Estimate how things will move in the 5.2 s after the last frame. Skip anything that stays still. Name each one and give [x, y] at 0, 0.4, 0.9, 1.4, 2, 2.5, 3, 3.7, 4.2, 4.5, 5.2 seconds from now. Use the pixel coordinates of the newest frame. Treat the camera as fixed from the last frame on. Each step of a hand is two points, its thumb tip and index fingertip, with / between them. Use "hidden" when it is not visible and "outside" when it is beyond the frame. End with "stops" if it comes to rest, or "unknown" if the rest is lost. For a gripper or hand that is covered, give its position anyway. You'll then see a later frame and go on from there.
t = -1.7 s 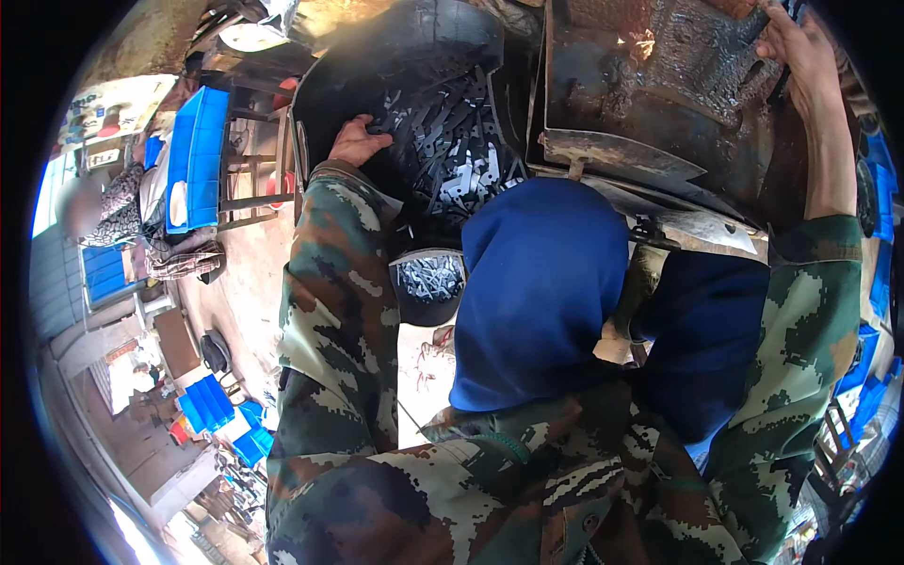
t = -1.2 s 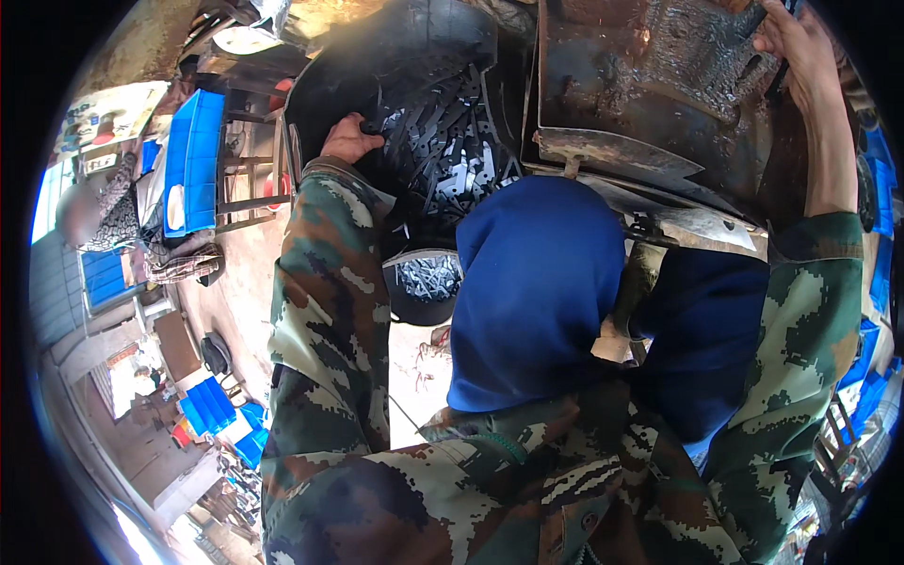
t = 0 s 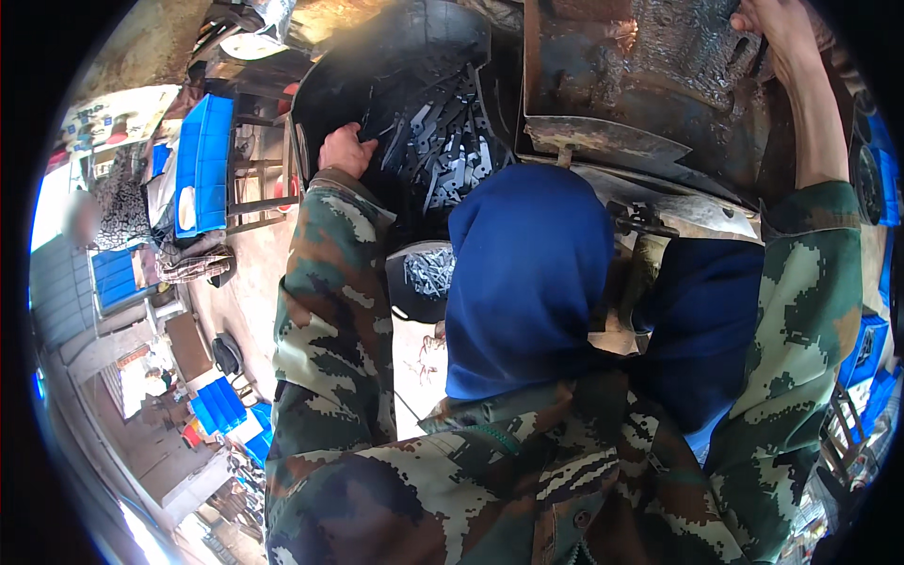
bent flat metal plier blank: hidden hidden hidden hidden hidden [422, 149] [386, 133] hidden hidden hidden hidden
left hand: [373, 143]/[356, 128] [357, 133]/[338, 122] [337, 114]/[341, 114] [402, 170]/[407, 173] [406, 181]/[400, 178] [433, 159]/[419, 139] [392, 146]/[393, 134] unknown
right hand: outside outside outside outside outside outside outside outside [779, 0]/outside outside outside

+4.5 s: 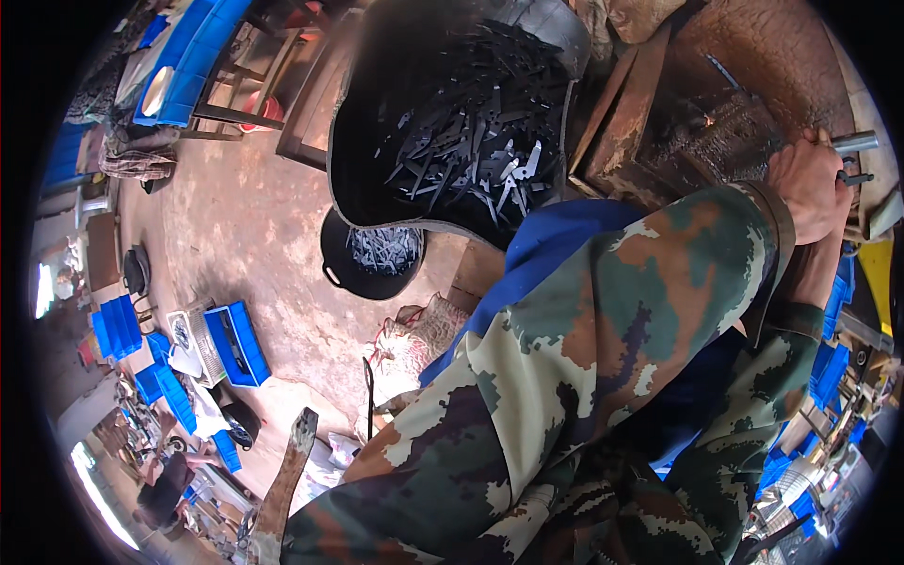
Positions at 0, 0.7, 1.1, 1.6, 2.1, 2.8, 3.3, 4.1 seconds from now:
steel clamp lever handle: [852, 143] [847, 148] [795, 243] [711, 307] [706, 299] stops
bunch of dark metal blanks: hidden hidden [790, 216] [741, 276] [809, 214] [817, 211] [825, 224] [813, 250]
bent flat metal plier blank: [850, 178] [841, 161] [796, 100] [775, 112] [755, 124] [786, 146] [719, 147] hidden
left hand: [833, 188]/[824, 180] [825, 174]/[816, 164] [787, 114]/[773, 110] [726, 146]/[714, 132] [753, 140]/[740, 145] [784, 158]/[771, 164] [700, 136]/[704, 140] [743, 136]/[739, 128]
right hand: [820, 149]/[814, 140] [816, 151]/[809, 142] [756, 221]/[764, 204] [729, 281]/[726, 259] [800, 194]/[795, 184] [811, 187]/[804, 185] [825, 203]/[812, 195] [834, 224]/[825, 213]

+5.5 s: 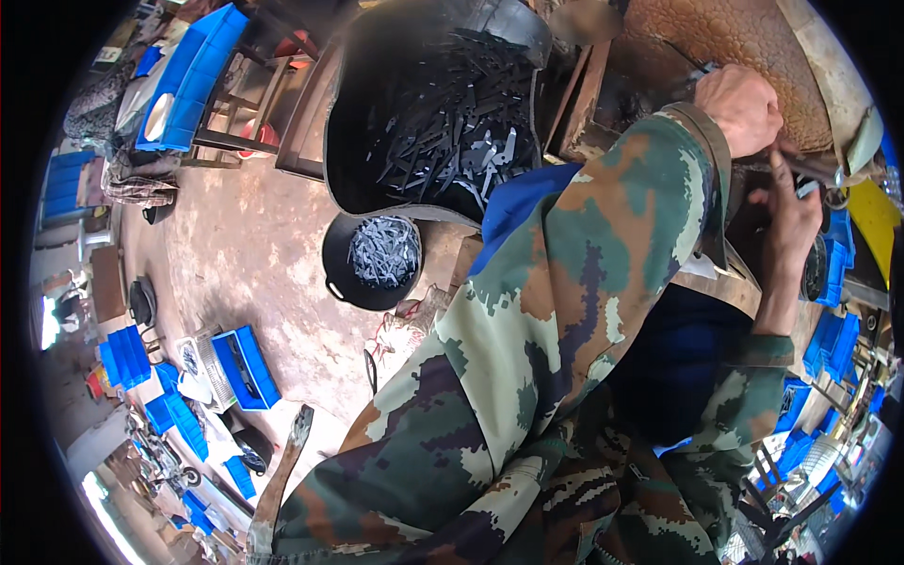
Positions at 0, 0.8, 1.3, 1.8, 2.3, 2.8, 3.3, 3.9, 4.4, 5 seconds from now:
steel clamp lever handle: [805, 167] [803, 74] hidden hidden hidden hidden hidden hidden hidden hidden
bunch of dark metal blanks: hidden [804, 103] [775, 144] [769, 148] stops
left hand: [771, 119]/[772, 119] [760, 117]/[760, 114] [512, 50]/[515, 48] [404, 160]/[390, 141] [401, 165]/[388, 147] [402, 157]/[390, 147] [398, 152]/[388, 143] [395, 150]/[382, 137] [400, 131]/[393, 117] [402, 110]/[418, 110]
right hand: [776, 154]/[778, 147] [776, 78]/[774, 83] [787, 68]/[787, 80] [784, 76]/[786, 88] stops

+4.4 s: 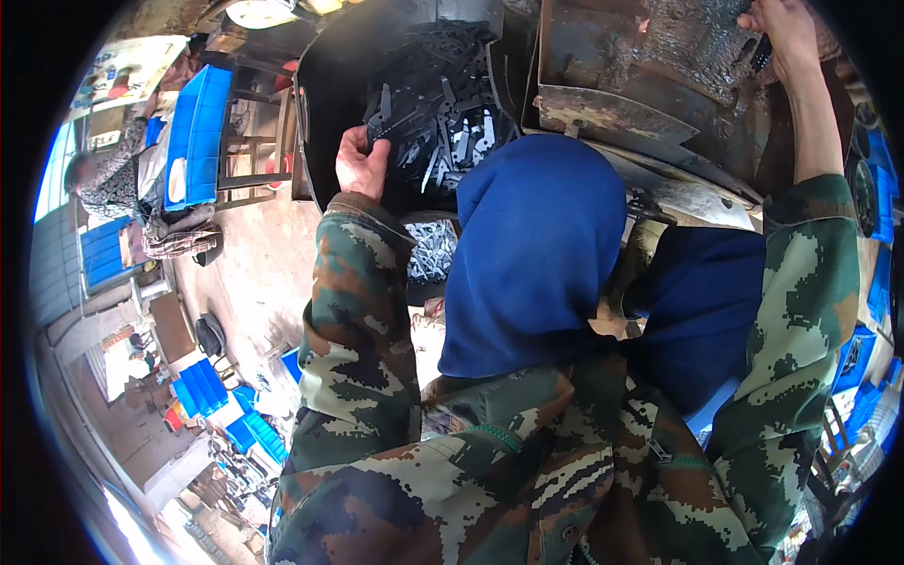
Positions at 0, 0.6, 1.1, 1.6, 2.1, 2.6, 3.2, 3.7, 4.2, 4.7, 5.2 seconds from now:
bent flat metal plier blank: [381, 116] [359, 112] [397, 96] [414, 87] [515, 12] hidden [758, 4] [747, 3] outside outside outside
bent flat metal plier blank: hidden hidden [362, 96] [366, 85] outside outside outside outside outside hidden hidden
left hand: [384, 140]/[374, 129] [362, 128]/[380, 121] [370, 107]/[421, 113] [383, 102]/[435, 109] [474, 19]/[510, 28] unknown

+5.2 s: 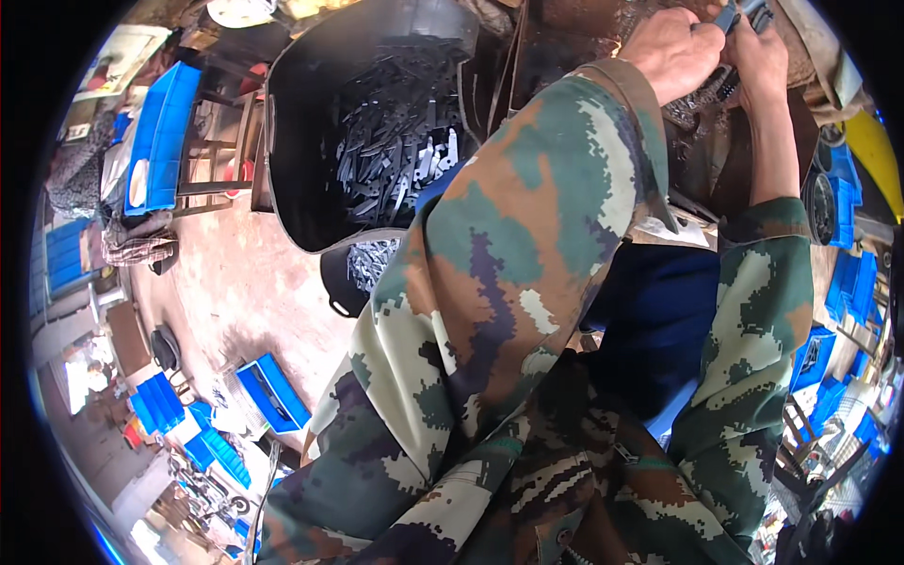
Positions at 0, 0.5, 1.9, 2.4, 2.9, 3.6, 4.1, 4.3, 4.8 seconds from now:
bent flat metal plier blank: [723, 21] [729, 33] [742, 42] [739, 43] [737, 28] [741, 30] [735, 30] [717, 29] [719, 23]
left hand: [711, 35]/[695, 38] [708, 54]/[705, 44] [717, 61]/[711, 49] [715, 62]/[710, 52] [724, 43]/[705, 33] [733, 45]/[714, 34] [724, 45]/[702, 35] [713, 39]/[693, 26] [718, 32]/[698, 17]

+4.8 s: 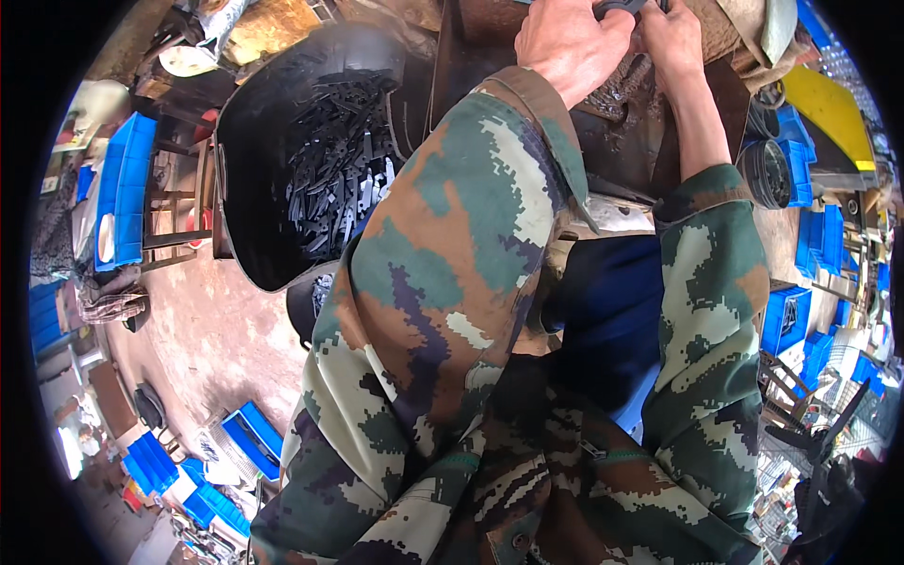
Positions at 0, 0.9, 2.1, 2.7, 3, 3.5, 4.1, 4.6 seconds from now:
steel clamp lever handle: hidden [617, 240] [604, 241] [604, 241] [604, 241] [604, 241] [609, 227] [667, 168]
bunch of dark metal blanks: hidden hidden [672, 73] [670, 98] [684, 112] [677, 128] [610, 185] [636, 144]
bent flat metal plier blank: hidden hidden [641, 52] [637, 68] [661, 73] [670, 89] hidden hidden
bent flat metal plier blank: [621, 6] [624, 16] [608, 33] [541, 47] [562, 73] [568, 84] hidden hidden
bent flat metal plier blank: hidden hidden [591, 35] hidden hidden hidden [522, 32] [551, 4]
left hand: [620, 15]/[601, 6] [621, 34]/[610, 31] [615, 52]/[613, 67] [546, 57]/[550, 64] [544, 80]/[553, 83] [537, 76]/[544, 72] [514, 42]/[512, 45] [536, 12]/[531, 11]
right hand: outside [613, 213]/[597, 188] [644, 52]/[633, 51] [663, 55]/[647, 55] [691, 59]/[674, 62] [702, 77]/[681, 73] [610, 201]/[598, 170] [607, 160]/[617, 131]

